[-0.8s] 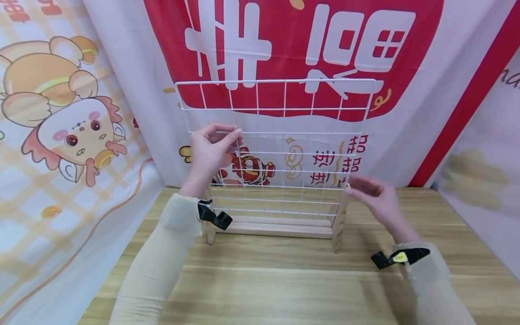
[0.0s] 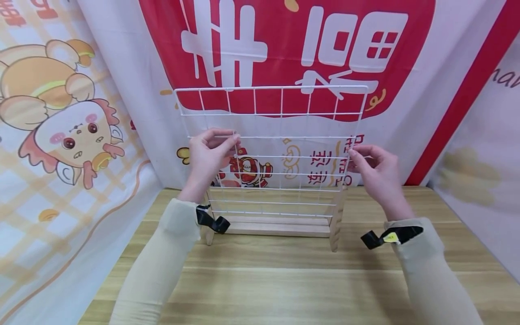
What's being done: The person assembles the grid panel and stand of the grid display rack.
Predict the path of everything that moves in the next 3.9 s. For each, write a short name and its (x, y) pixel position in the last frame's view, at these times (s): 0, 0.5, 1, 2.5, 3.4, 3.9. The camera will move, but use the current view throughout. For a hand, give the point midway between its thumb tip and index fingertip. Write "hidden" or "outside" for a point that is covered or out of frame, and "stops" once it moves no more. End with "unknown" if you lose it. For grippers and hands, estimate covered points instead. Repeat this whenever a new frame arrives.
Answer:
white wire grid panel: (271, 153) (270, 156) (271, 157) (272, 164) (272, 169) (272, 170)
left hand: (231, 133) (184, 140) (188, 136) (191, 144) (193, 149) (194, 149)

